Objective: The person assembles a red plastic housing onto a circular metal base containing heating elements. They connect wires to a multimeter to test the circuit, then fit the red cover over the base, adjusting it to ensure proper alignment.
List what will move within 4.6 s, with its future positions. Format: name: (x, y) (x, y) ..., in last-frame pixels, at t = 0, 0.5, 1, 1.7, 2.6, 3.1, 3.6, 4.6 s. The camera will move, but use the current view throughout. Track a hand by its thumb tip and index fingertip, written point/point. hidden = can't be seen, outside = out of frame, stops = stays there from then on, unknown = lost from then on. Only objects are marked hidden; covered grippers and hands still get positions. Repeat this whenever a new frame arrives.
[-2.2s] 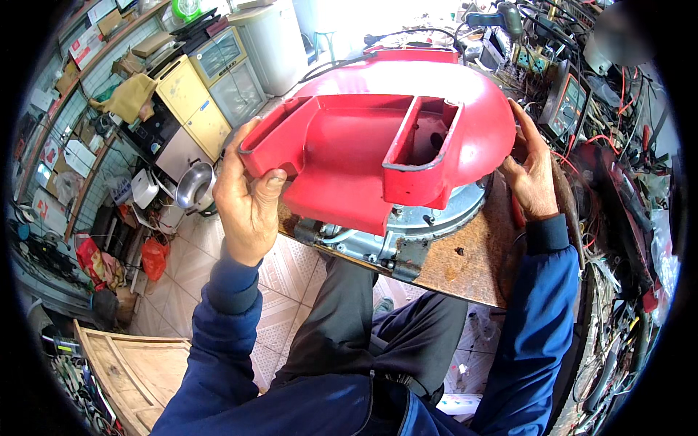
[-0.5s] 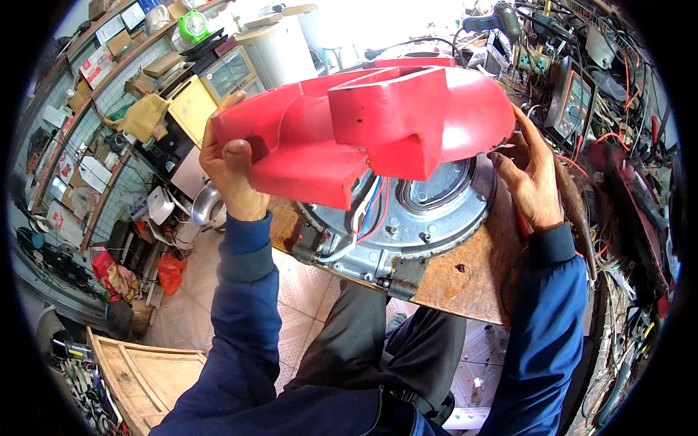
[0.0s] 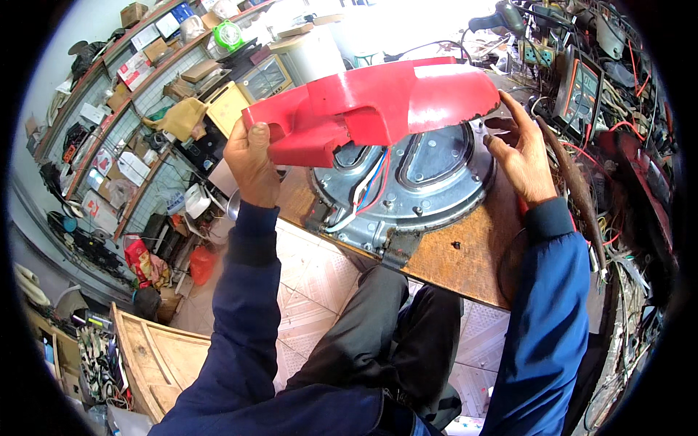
red plastic housing: (369, 107) (378, 112) (376, 124) (364, 105) (363, 114) (359, 115) stops
bundle of red, white and blue wires: (369, 187) (369, 187) (369, 187) (368, 190) (353, 183) (354, 187) stops
left hand: (256, 122)/(264, 106) (267, 115)/(273, 100) (291, 128)/(279, 104) (352, 226)/(342, 208) (336, 193)/(339, 204) (339, 209)/(342, 204) (331, 208)/(342, 204) (331, 210)/(343, 204)
right hand: (492, 140)/(497, 94) (482, 131)/(492, 97) (483, 138)/(488, 93) (474, 104)/(468, 76) (473, 106)/(469, 77) (473, 110)/(468, 76) (474, 110)/(468, 75) (470, 105)/(466, 78)

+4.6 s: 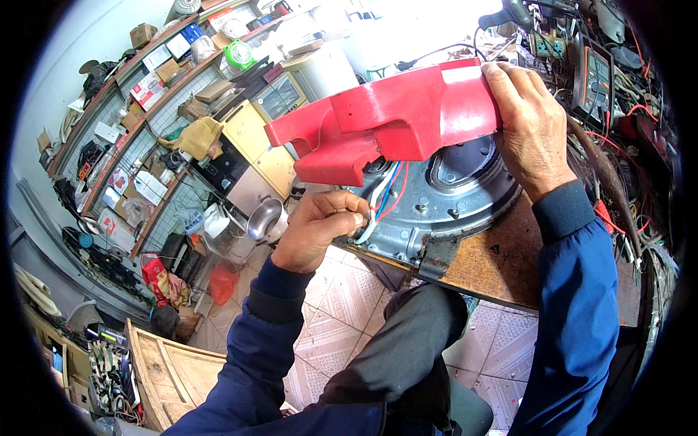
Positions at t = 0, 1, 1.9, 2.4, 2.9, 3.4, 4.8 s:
bundle of red, white and blue wires: (384, 194) (386, 194) (401, 195) stops
left hand: (357, 220)/(370, 213) (361, 219)/(372, 213) (393, 210)/(390, 198) (391, 205)/(392, 196) (393, 190)/(391, 182) (402, 185)/(397, 172) (402, 178)/(398, 170)

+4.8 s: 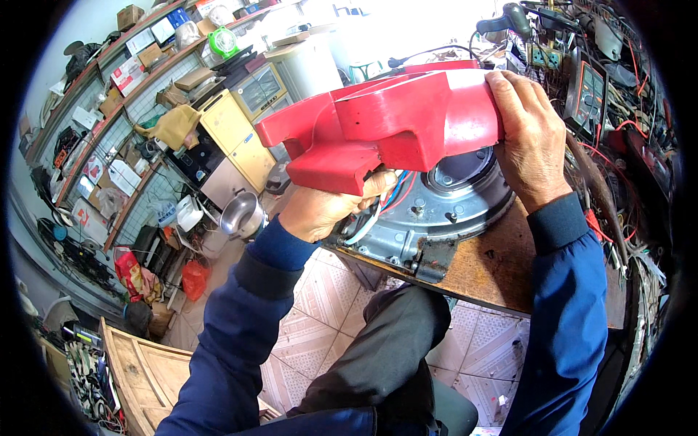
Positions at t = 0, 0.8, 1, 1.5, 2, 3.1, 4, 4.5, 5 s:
red plastic housing: (382, 123) (382, 124) (382, 124) (383, 125) (381, 106) stops
bundle of red, white and blue wires: (389, 196) (384, 198) (383, 199) (385, 198) (381, 193) (374, 189) (379, 192) stops
left hand: (397, 178)/(392, 169) (385, 176)/(384, 178) (386, 177)/(383, 178) (382, 172)/(385, 176) (375, 172)/(385, 166) (372, 166)/(371, 166) stops

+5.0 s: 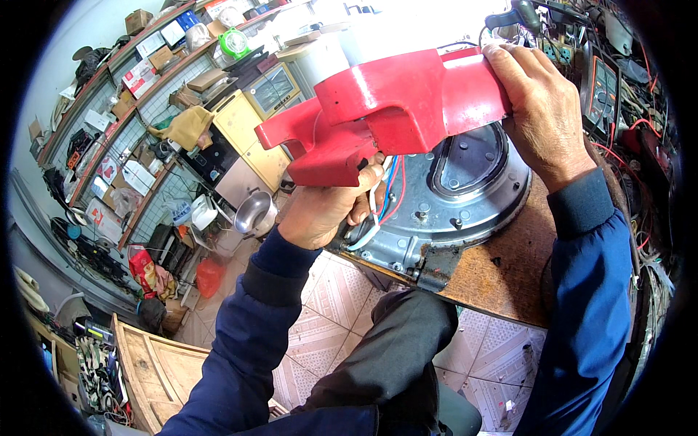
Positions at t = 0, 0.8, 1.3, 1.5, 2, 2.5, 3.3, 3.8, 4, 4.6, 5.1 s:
left hand: (378, 167)/(381, 169) (379, 165)/(380, 171) (382, 167)/(383, 171) (381, 166)/(382, 171) (381, 166)/(384, 172) (381, 168)/(384, 169) (382, 168)/(381, 181) (386, 167)/(384, 183) (386, 168)/(383, 184) (386, 168)/(383, 181) (385, 172)/(387, 179)

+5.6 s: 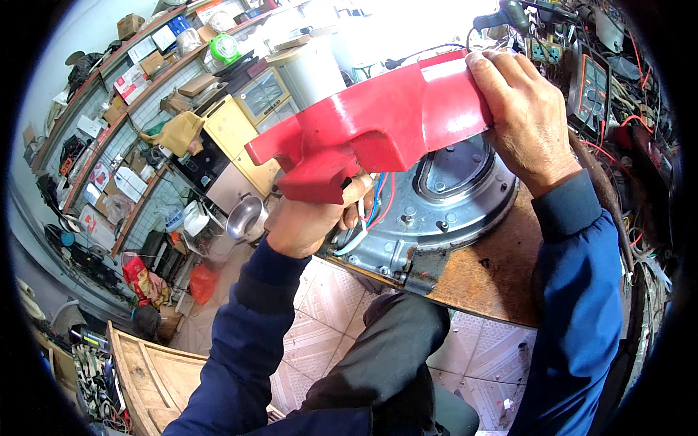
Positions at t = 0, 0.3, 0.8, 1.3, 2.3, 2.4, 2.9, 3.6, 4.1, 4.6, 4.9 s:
red plastic housing: (369, 122) (370, 127) (384, 138) (391, 146) (397, 144) (396, 147) (393, 151) (386, 135) (382, 113) (381, 106) (380, 106)
bundle of red, white and blue wires: (373, 206) (375, 208) (386, 212) (348, 248) (366, 232) (367, 232) (348, 247) (379, 207) (387, 180) (394, 176) (394, 179)
left hand: (371, 177)/(370, 189) (368, 181)/(367, 196) (366, 224)/(376, 201) (350, 264)/(367, 233) (325, 249)/(336, 234) (327, 249)/(337, 235) (324, 250)/(337, 236) (331, 236)/(324, 198) (390, 192)/(383, 169) (399, 182)/(388, 167) (396, 188)/(389, 177)
right hand: (484, 95)/(476, 63) (485, 103)/(476, 61) (500, 116)/(494, 84) (505, 144)/(503, 103) (496, 143)/(498, 102) (498, 143)/(499, 103) (498, 159)/(503, 105) (498, 133)/(508, 91) (503, 117)/(509, 96) (501, 120)/(506, 90) (503, 123)/(506, 89)

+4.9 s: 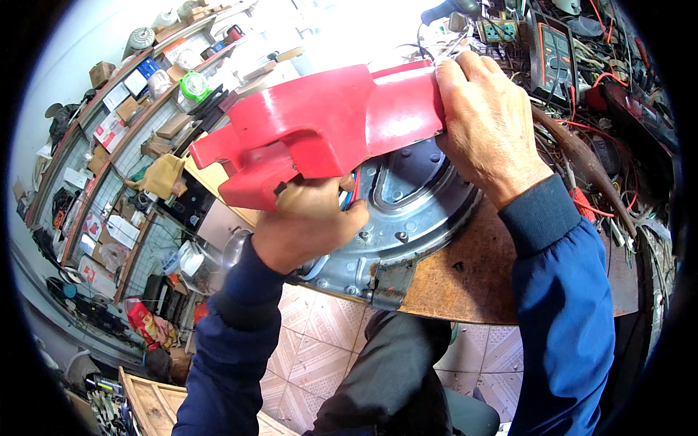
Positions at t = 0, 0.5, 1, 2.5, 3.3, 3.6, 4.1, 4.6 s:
red plastic housing: (323, 126) (322, 131) (322, 137) (336, 160) (356, 160) (360, 165) (362, 168) (364, 169)
circular metal heating base: (390, 210) (390, 210) (390, 210) (390, 210) (390, 210) (390, 210) (384, 274) (380, 279)
bundle of red, white and blue wires: (349, 196) (345, 197) (343, 207) (331, 246) hidden hidden hidden hidden
left hand: (355, 204)/(345, 195) (350, 209)/(335, 199) (342, 216)/(347, 204) (232, 272)/(231, 263) (278, 158)/(291, 157) (275, 153)/(291, 155) (274, 158)/(292, 157) (274, 163)/(292, 163)
right hand: (455, 115)/(450, 78) (453, 116)/(448, 84) (452, 115)/(447, 83) (445, 116)/(442, 88) (463, 160)/(475, 110) (474, 148)/(476, 104) (493, 144)/(495, 140) (478, 122)/(496, 147)

